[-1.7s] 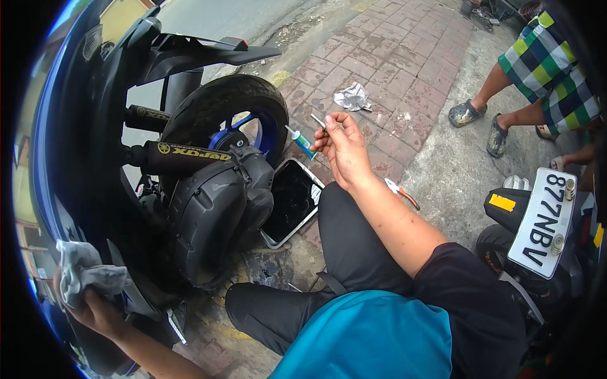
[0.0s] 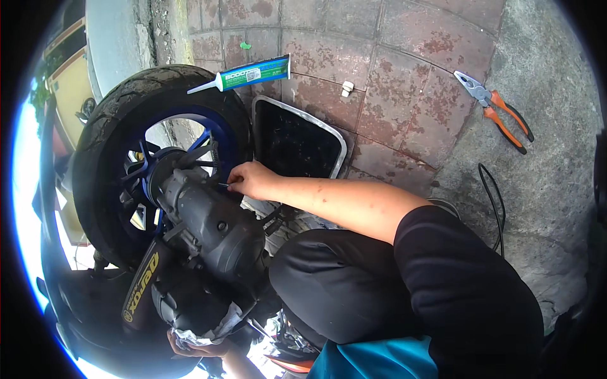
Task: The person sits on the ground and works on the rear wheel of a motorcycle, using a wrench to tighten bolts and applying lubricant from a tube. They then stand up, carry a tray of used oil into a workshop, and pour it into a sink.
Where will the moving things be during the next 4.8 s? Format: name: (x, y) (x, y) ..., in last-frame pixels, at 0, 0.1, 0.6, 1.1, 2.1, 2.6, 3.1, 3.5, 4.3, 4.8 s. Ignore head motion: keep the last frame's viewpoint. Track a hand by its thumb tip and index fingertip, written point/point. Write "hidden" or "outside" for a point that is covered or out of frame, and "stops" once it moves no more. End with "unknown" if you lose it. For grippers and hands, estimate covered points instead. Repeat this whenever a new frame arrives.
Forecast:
white cloth rag: (212, 331) (211, 332) hidden hidden (249, 338) (400, 280) stops
metal T-handle socket wrench: (355, 276) (355, 276) (355, 276) (355, 276) (355, 276) (389, 219) (391, 215) (317, 198) (290, 215) (288, 220)
right hand: (231, 187)/(231, 182) (230, 191)/(230, 186) (226, 192)/(227, 186) (223, 190)/(225, 181) (233, 159)/(232, 164) (219, 180)/(223, 180) (338, 144)/(349, 162) (353, 210)/(371, 205) (327, 232)/(334, 225) (322, 239)/(330, 231)

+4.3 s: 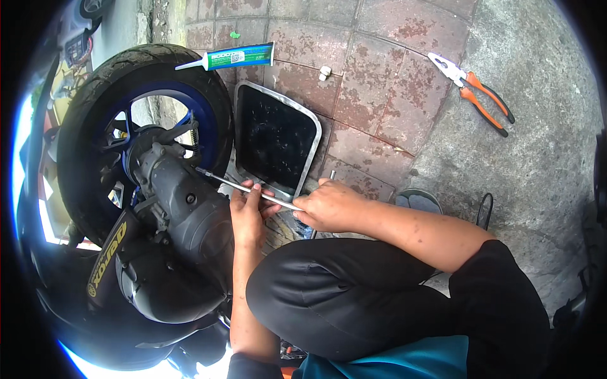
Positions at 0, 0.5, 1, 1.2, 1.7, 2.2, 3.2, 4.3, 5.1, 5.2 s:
metal T-handle socket wrench: (261, 195) (259, 201) (261, 195) (285, 176) (294, 162) (289, 165) (281, 172) (278, 177) (281, 169) (281, 166)
left hand: (255, 185)/(253, 182) (252, 189)/(249, 183) (255, 194)/(269, 189) (266, 182)/(277, 187) (255, 165)/(277, 168) (242, 170)/(264, 170) (274, 185)/(290, 188) (254, 178)/(267, 181) (251, 173)/(266, 172) (251, 171)/(266, 170)
right hand: (299, 216)/(308, 211) (294, 225)/(303, 217) (274, 211)/(287, 219) (322, 155)/(322, 167) (319, 241)/(307, 221) (337, 237)/(303, 218) (314, 247)/(309, 236) (330, 242)/(292, 229) (305, 205)/(325, 204) (315, 196)/(331, 198)

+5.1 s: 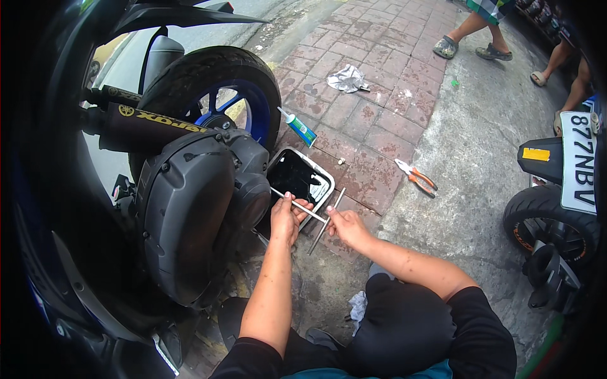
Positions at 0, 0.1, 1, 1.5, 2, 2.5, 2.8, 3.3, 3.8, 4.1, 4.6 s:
left hand: (286, 191)/(294, 197) (286, 191)/(294, 197) (302, 209)/(315, 211) (327, 221)/(325, 241) (328, 224)/(325, 242) (328, 229)/(328, 236) (329, 234)/(329, 240) (327, 230)/(324, 241) (335, 247)/(330, 240) unknown
right hand: (325, 215)/(331, 226) (330, 215)/(333, 227) (326, 211)/(336, 225) (325, 210)/(337, 225) (315, 222)/(323, 206) (316, 223)/(333, 219) (314, 226)/(333, 224) (311, 228)/(328, 223) (314, 230)/(328, 224) (313, 233)/(326, 227) (314, 227)/(326, 223)

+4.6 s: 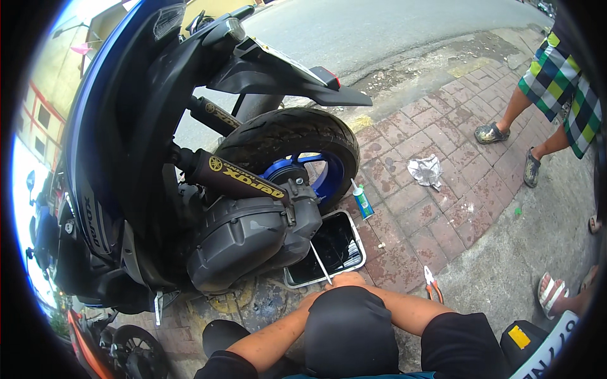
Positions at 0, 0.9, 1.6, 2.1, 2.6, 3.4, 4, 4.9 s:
metal T-handle socket wrench: (321, 262) (323, 262) (398, 270) (394, 282) (385, 282) (404, 250) stops
blue-green gear oil tube: (362, 202) (362, 202) (362, 202) (362, 202) (362, 202) (363, 205) (364, 202) (344, 173)
left hand: (335, 307)/(331, 304) (346, 284)/(338, 287) (294, 316)/(292, 306) (282, 314)/(282, 312) (271, 320)/(274, 312) (225, 253)/(217, 236) (230, 260)/(217, 241) (233, 261)/(225, 242)
right hand: (327, 289)/(339, 289) (329, 294)/(332, 293) (394, 300)/(402, 307) (411, 305)/(420, 311) (390, 329)/(399, 336) (377, 211)/(362, 221) (375, 201)/(364, 201) (343, 172)/(352, 163)

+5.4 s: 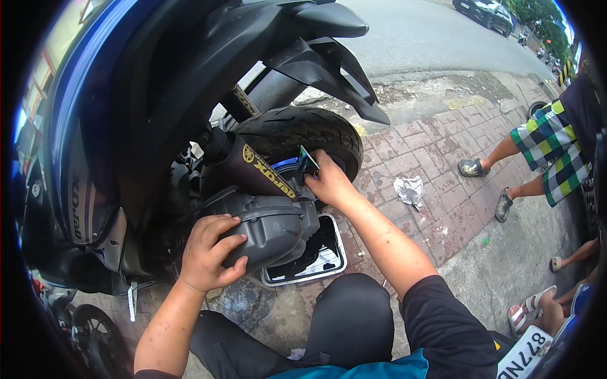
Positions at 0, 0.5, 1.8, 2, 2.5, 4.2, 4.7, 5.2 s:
right hand: (308, 175)/(314, 156) (298, 171)/(303, 167) (305, 165)/(310, 168) (302, 164)/(305, 169) (301, 164)/(304, 167) (295, 171)/(312, 156) (292, 174)/(303, 160) (295, 169)/(302, 165)

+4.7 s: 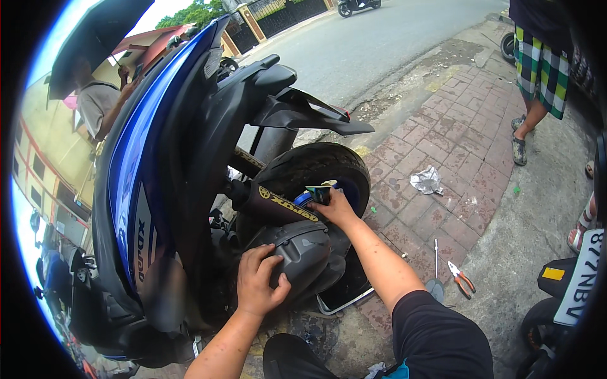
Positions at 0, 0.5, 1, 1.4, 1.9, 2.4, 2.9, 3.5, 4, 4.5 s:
blue-green gear oil tube: (319, 195) (321, 189) (320, 189) (320, 188) (322, 188) (325, 185) (327, 184) (321, 185) stops
right hand: (311, 204)/(317, 190) (313, 199)/(317, 195) (312, 196)/(323, 200) (314, 195)/(319, 194) (314, 191)/(323, 199) (312, 192)/(315, 191) (310, 187)/(318, 189) (309, 187)/(315, 189) (312, 190)/(316, 189) (315, 188)/(318, 190)

